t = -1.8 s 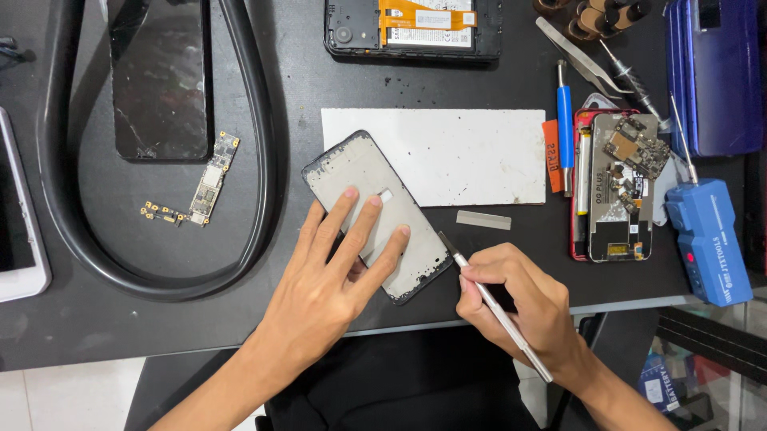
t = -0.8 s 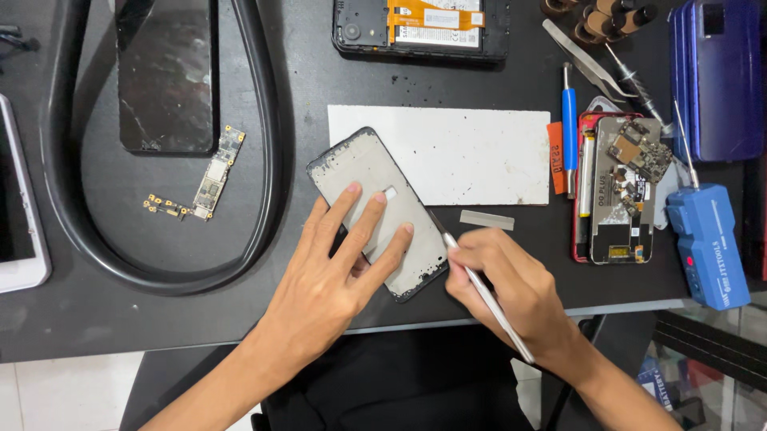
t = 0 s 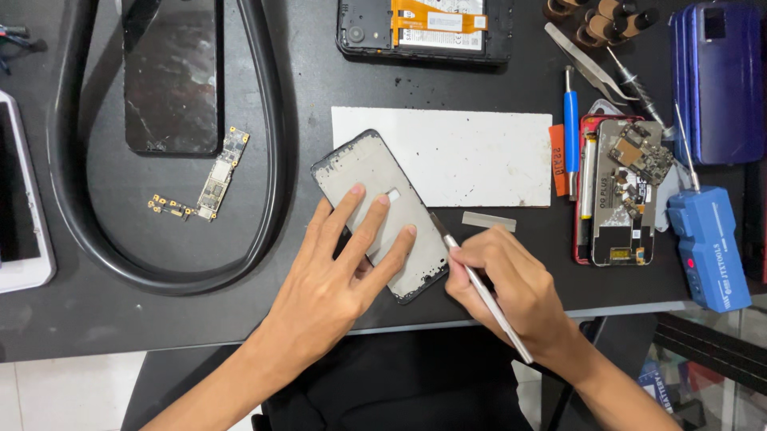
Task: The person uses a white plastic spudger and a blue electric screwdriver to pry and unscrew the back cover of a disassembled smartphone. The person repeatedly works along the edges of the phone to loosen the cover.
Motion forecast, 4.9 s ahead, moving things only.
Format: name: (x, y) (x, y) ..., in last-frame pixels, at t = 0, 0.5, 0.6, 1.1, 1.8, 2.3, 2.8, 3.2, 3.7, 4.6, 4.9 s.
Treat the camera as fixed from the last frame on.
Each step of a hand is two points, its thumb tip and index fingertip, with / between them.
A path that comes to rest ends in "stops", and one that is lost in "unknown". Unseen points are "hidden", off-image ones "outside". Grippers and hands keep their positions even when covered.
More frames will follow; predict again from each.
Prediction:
grey phone frame with black rim: (383, 215) (382, 215) (381, 215) (382, 215) (383, 217) (393, 219) (502, 236) (537, 229) (461, 187) (417, 196) (414, 195)
silver-white pen-shaped scraping knife: (483, 290) (480, 287) (478, 289) (466, 274) (485, 291) (528, 217) (562, 210) stops
blue electric screwdriver: (709, 245) (709, 245) (709, 245) (709, 245) (709, 245) (709, 245) (709, 245) (709, 245) (700, 231) (633, 261) (617, 243)
left hand: (366, 263)/(409, 229) (365, 261)/(406, 227) (365, 263)/(408, 229) (367, 260)/(409, 226) (364, 261)/(406, 226) (361, 257)/(425, 230) (458, 262)/(548, 263) (533, 217)/(528, 178) (463, 123)/(505, 157) (403, 135)/(463, 172) (403, 134)/(462, 176)
right hand: (450, 268)/(461, 256) (446, 262)/(454, 251) (447, 267)/(454, 253) (440, 254)/(445, 244) (451, 268)/(457, 253) (551, 232)/(523, 192) (537, 302)/(532, 237) (574, 298)/(561, 243) (678, 244)/outside (616, 281)/(634, 223) (577, 259)/(610, 202)

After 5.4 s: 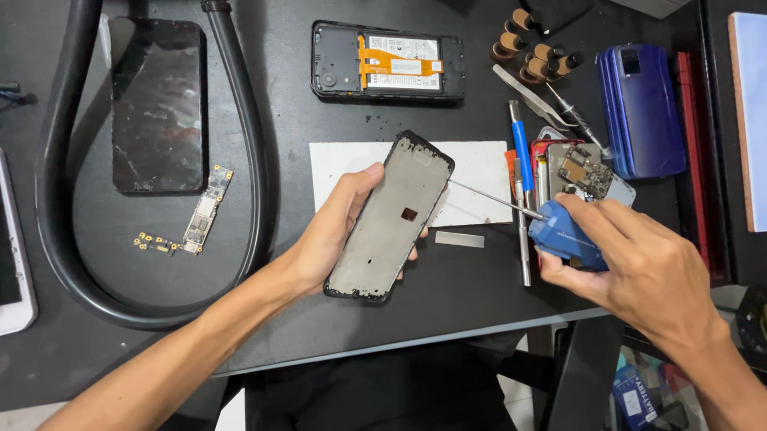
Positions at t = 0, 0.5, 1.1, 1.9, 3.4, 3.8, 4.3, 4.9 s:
blue electric screwdriver: (572, 236) (572, 238) (561, 240) (557, 245) (555, 245) (555, 249) (546, 255) (543, 257)
right hand: (543, 258)/(571, 199) (544, 262)/(576, 199) (539, 265)/(562, 204) (533, 267)/(556, 208) (531, 270)/(554, 215) (532, 270)/(554, 217) (521, 275)/(540, 221) (519, 278)/(535, 225)

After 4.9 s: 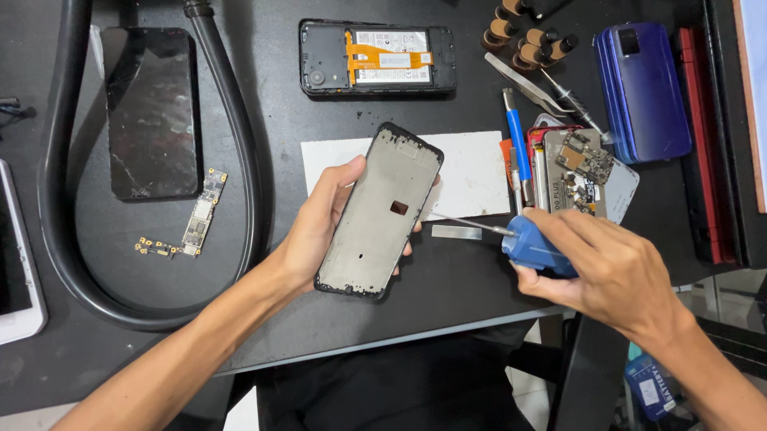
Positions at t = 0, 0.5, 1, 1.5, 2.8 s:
right hand: (517, 269)/(531, 214) (523, 265)/(542, 209) (521, 273)/(540, 214) (521, 278)/(533, 218) (515, 286)/(528, 225)

